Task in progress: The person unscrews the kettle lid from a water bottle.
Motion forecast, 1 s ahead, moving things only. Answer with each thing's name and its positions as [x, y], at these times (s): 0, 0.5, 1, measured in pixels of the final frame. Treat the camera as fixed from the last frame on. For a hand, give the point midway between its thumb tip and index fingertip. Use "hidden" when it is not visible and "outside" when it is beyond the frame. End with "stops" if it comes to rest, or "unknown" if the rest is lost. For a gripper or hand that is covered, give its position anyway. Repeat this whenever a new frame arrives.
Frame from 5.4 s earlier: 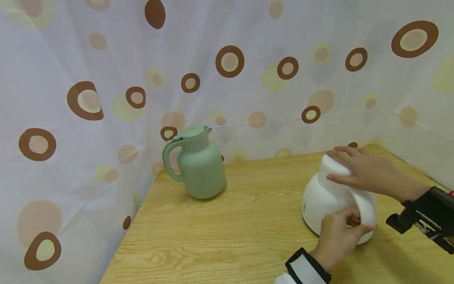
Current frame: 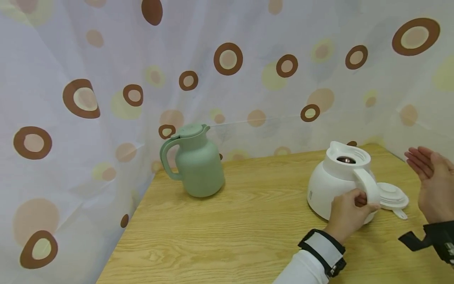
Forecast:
left hand: [375, 201] [344, 194] [180, 163]
right hand: [422, 150] [363, 167] [289, 179]

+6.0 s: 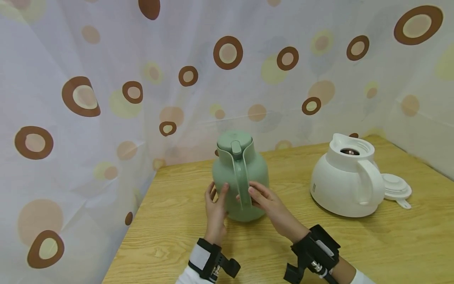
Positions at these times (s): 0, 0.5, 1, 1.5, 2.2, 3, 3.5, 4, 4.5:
green kettle: [240, 181] [246, 183] [246, 183] [246, 183] [247, 184] [247, 183] [246, 183] [246, 183] [251, 181]
green kettle lid: [235, 140] [241, 141] [241, 141] [241, 141] [242, 141] [242, 141] [241, 141] [240, 141] [247, 140]
left hand: [224, 181] [229, 182] [230, 182] [229, 173] [243, 149] [234, 161] [233, 185] [233, 184] [239, 183]
right hand: [250, 184] [257, 185] [257, 186] [256, 185] [255, 185] [254, 187] [253, 188] [253, 187] [259, 186]

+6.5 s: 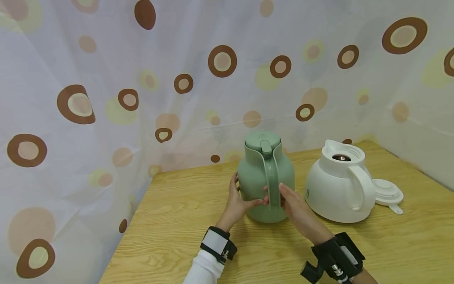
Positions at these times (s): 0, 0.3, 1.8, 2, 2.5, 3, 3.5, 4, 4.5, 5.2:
green kettle lid: [262, 140] [265, 140] [268, 139] [269, 139] stops

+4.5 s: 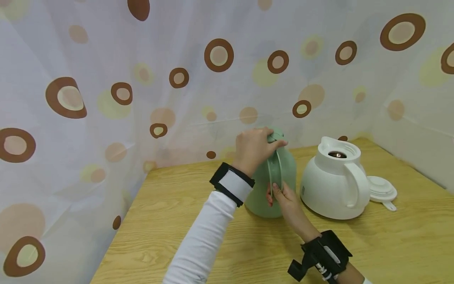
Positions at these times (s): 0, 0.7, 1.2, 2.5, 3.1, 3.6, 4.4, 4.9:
left hand: [283, 139] [280, 141] [276, 136] [273, 135] [277, 135] [274, 136] [279, 136] [273, 136]

